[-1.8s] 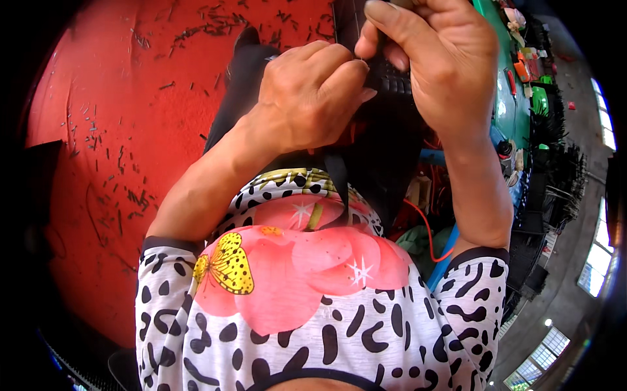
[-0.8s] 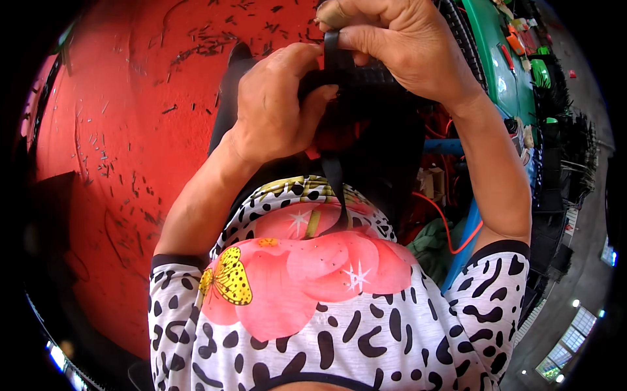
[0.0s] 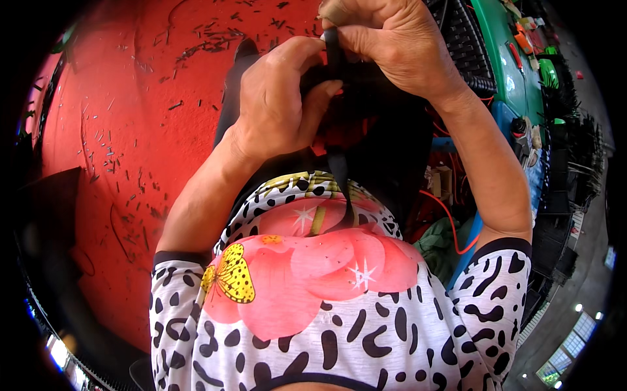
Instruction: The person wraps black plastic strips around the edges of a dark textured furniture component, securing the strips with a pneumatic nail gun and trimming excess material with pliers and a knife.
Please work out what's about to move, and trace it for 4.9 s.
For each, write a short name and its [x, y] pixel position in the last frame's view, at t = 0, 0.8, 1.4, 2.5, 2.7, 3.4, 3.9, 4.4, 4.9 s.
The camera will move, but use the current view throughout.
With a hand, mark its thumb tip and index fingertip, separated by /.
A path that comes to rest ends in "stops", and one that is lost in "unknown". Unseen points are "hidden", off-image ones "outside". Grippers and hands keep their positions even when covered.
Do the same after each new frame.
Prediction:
dark woven furniture panel: [402, 68] [413, 35] [418, 53] [405, 20] [395, 20] [396, 36] [391, 37] [393, 56] [400, 67]
black plastic strip: [333, 47] [348, 72] [348, 86] [374, 85] [375, 67] [366, 69] [362, 78] [367, 43] [343, 67]
left hand: [334, 84]/[319, 40] [325, 71]/[340, 37] [323, 65]/[339, 48] [342, 60]/[346, 49] [338, 62]/[339, 56] [342, 60]/[340, 55] [342, 59]/[338, 52] [342, 61]/[342, 55] [337, 70]/[346, 60]
right hand: [328, 33]/[324, 29] [356, 106]/[368, 95] [344, 106]/[349, 108] [375, 101]/[361, 45] [376, 79]/[380, 22] [356, 73]/[382, 69] [358, 86]/[368, 67] [377, 38]/[366, 22] [353, 75]/[335, 86]

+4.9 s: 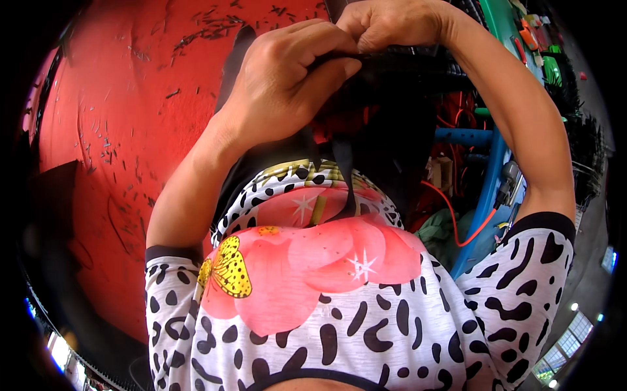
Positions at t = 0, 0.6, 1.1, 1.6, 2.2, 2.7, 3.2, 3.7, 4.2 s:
dark woven furniture panel: [407, 59] [419, 72] [426, 77] [413, 80] [407, 74] [427, 43] [399, 4] [400, 21] [396, 28]
black plastic strip: [348, 57] [318, 163] [348, 40] [342, 49] [337, 46] [318, 27] hidden hidden hidden
black plastic strip: hidden hidden hidden hidden hidden [311, 134] [376, 51] [406, 70] [420, 70]
left hand: [342, 60]/[351, 50] [347, 81]/[354, 64] [343, 79]/[348, 61] [328, 73]/[324, 61] [323, 37]/[322, 41] [306, 123]/[306, 80] [337, 96]/[342, 85] [335, 82]/[341, 60] [366, 66]/[351, 62]
right hand: [357, 64]/[338, 75] [347, 72]/[328, 66] [348, 44]/[338, 32] [341, 39]/[339, 28] [342, 37]/[334, 22] [341, 22]/[334, 16] [357, 57]/[365, 30] [391, 69]/[386, 64] [425, 62]/[415, 62]

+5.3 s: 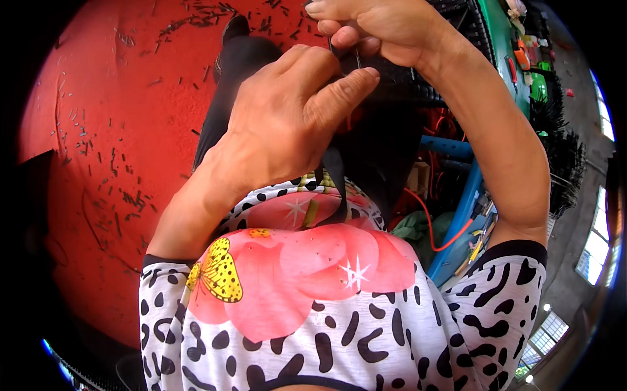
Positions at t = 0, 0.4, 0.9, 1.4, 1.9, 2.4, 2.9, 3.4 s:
dark woven furniture panel: [402, 76] [402, 71] [396, 88] [393, 98] [397, 104] [408, 22] [393, 14] [400, 77]
black plastic strip: [335, 49] [340, 50] [346, 60] [334, 79] [313, 184] [321, 91] [328, 78] [332, 67]
left hand: [330, 96]/[371, 67] [321, 91]/[363, 65] [321, 100]/[352, 73] [320, 120]/[348, 82] [327, 125]/[353, 87] [322, 99]/[344, 63] [333, 94]/[330, 59] [335, 95]/[328, 60]
right hand: [305, 8]/[316, 19] [339, 22]/outside [342, 38]/[321, 38] [328, 77]/[313, 74] [337, 103]/[315, 102] [341, 95]/[342, 77] [359, 71]/[362, 64] [345, 68]/[342, 63]

